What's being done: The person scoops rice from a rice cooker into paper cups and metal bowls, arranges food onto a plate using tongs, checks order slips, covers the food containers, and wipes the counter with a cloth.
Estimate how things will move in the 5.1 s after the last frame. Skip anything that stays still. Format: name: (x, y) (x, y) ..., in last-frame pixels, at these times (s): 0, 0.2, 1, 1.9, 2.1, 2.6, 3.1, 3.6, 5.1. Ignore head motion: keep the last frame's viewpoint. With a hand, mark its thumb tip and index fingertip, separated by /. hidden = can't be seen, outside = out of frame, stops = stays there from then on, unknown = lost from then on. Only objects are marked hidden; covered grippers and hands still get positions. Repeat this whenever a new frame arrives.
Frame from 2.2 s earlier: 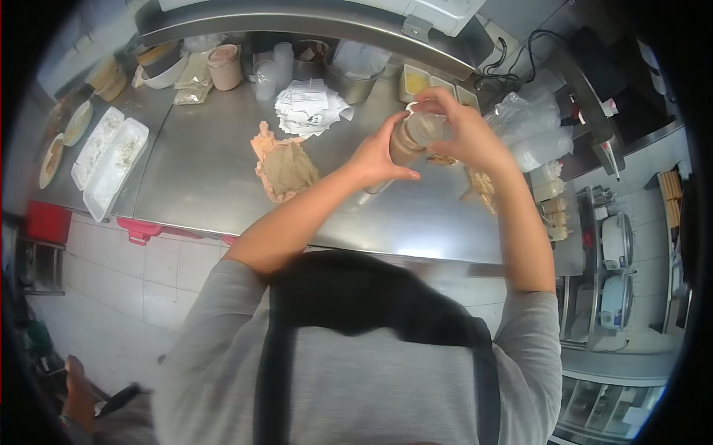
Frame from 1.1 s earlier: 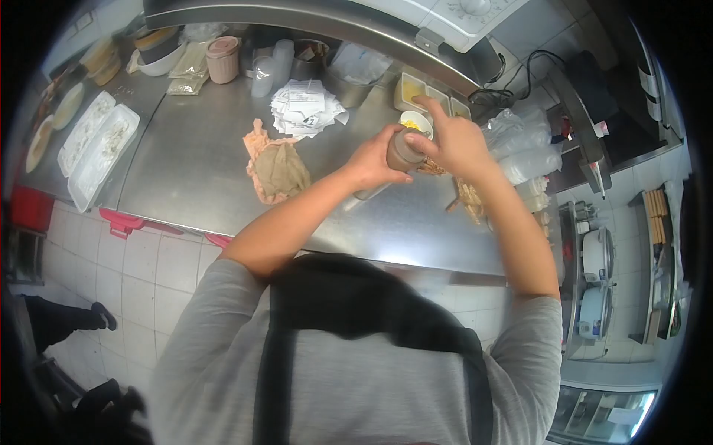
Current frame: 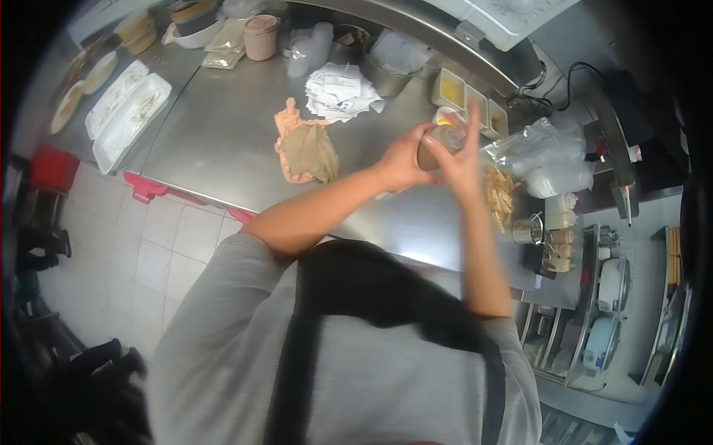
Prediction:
squeeze bottle of brown sauce: (419, 162) (419, 162) (427, 169) (422, 161) (426, 162) (426, 165) (418, 166) (402, 164) (394, 162)
translucent squeeze bottle cap: (448, 139) (449, 142) hidden (440, 134) (440, 136) (443, 141) (434, 140) (416, 138) (407, 140)
tan cloth: (311, 151) (323, 163) (478, 161) (445, 188) (462, 147) (467, 148) (451, 154) (431, 162) (400, 185)
left hand: (440, 181)/(432, 127) (337, 154)/(338, 124) (437, 180)/(436, 124) (421, 177)/(425, 111) (444, 161)/(427, 116) (433, 146)/(415, 122) (420, 134)/(409, 115) (392, 129)/(390, 118) (385, 134)/(385, 119)
right hand: (429, 140)/(471, 103) (479, 167)/(515, 146) (486, 149)/(486, 140) (447, 168)/(442, 161) (464, 147)/(464, 129) (468, 135)/(450, 123) (457, 136)/(442, 133) (436, 145)/(420, 144) (401, 158)/(393, 154)

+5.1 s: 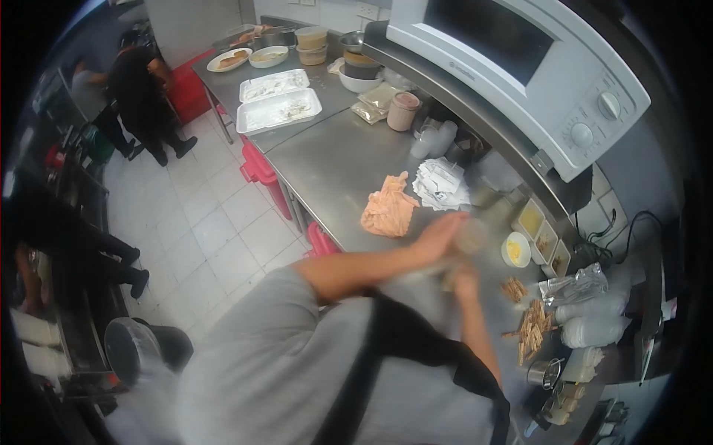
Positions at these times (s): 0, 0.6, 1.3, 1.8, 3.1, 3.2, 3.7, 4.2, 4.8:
squeeze bottle of brown sauce: (455, 250) (454, 249) (453, 239) (439, 260) (411, 128) stops
translucent squeeze bottle cap: (471, 235) (465, 236) (464, 223) (454, 244) hidden hidden (423, 98) stops
tan cloth: (452, 277) (468, 274) (450, 277) hidden (454, 245) (426, 248) (365, 143) (261, 197) (491, 397)
orange cloth: (388, 208) (388, 208) (388, 208) (388, 208) (395, 200) (372, 188) (214, 291) (206, 231) (387, 215)
left hand: (456, 222)/(462, 213) (453, 231)/(445, 205) (460, 257)/(451, 205) (444, 278)/(451, 218) (397, 222)/(407, 203) (373, 203)/(379, 192) (212, 272)/(215, 277) (202, 218)/(206, 219) (390, 243)/(407, 232)
right hand: (464, 258)/(459, 252) (481, 250)/(470, 249) (465, 260)/(454, 253) (433, 258)/(419, 252) (432, 250)/(459, 236) (403, 257)/(431, 236) (340, 145)/(361, 131) (278, 198)/(271, 188) (479, 410)/(488, 404)

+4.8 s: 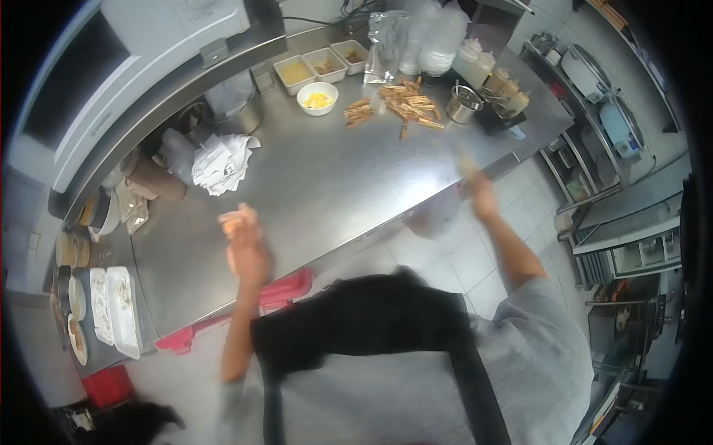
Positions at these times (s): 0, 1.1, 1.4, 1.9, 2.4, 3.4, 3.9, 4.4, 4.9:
tan cloth: (466, 167) (457, 136) stops
orange cloth: (235, 231) (378, 185) (378, 185) (369, 182) (372, 159) (371, 159) (371, 158) (374, 156) (392, 138)
left hand: (260, 240)/(252, 220) (406, 139)/(392, 125) (387, 119)/(361, 106) (399, 189)/(391, 161) (402, 170)/(396, 150) (396, 176)/(392, 154) (397, 176)/(392, 154) (381, 172)/(382, 157) (399, 144)/(391, 133)
right hand: (475, 184)/(471, 173) (497, 229)/(494, 222) (499, 199)/(496, 191) (525, 100)/(522, 94) unknown

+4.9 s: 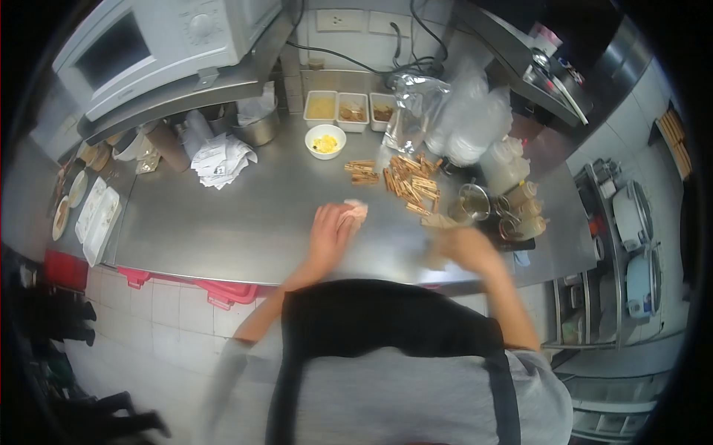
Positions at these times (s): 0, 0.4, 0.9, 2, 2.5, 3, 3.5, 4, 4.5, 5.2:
tan cloth: (439, 238) (430, 211) hidden hidden hidden hidden hidden hidden hidden hidden
orange cloth: (350, 214) (368, 222) stops
left hand: (351, 223)/(349, 208) (406, 283)/(412, 273) (496, 386)/(506, 380) unknown
right hand: (437, 253)/(449, 244) (433, 252)/(437, 232) (485, 440)/(493, 432) unknown

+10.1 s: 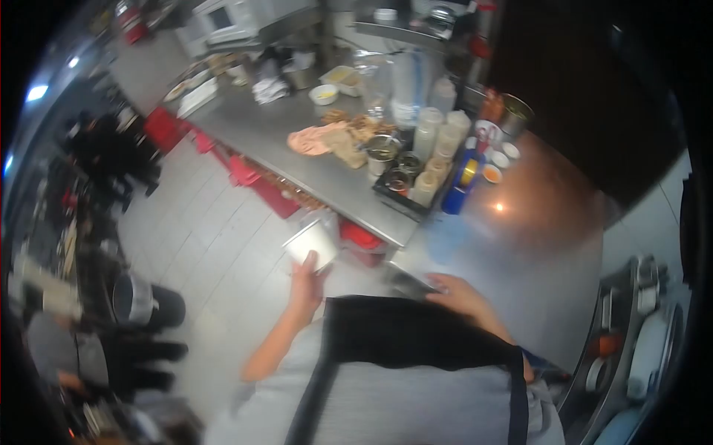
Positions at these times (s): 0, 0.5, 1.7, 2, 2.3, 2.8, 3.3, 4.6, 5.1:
white paper cup: (311, 246) (334, 213) (347, 268) (336, 275) (361, 216) (485, 215) (540, 212) (473, 262) (514, 317)
left hand: (315, 254)/(314, 242) (345, 223)/(336, 211) (365, 276)/(338, 261) (349, 286)/(335, 273) (353, 231)/(359, 211) (468, 196)/(479, 218) (531, 196)/(543, 219) (471, 264)/(469, 259) (514, 320)/(514, 310)
right hand: (429, 298)/(428, 275) (445, 255)/(451, 230) (433, 238)/(432, 217) (436, 237)/(438, 217) (439, 234)/(443, 217) (463, 226)/(457, 213) (469, 200)/(443, 194) (495, 290)/(502, 280) (513, 391)/(518, 384)

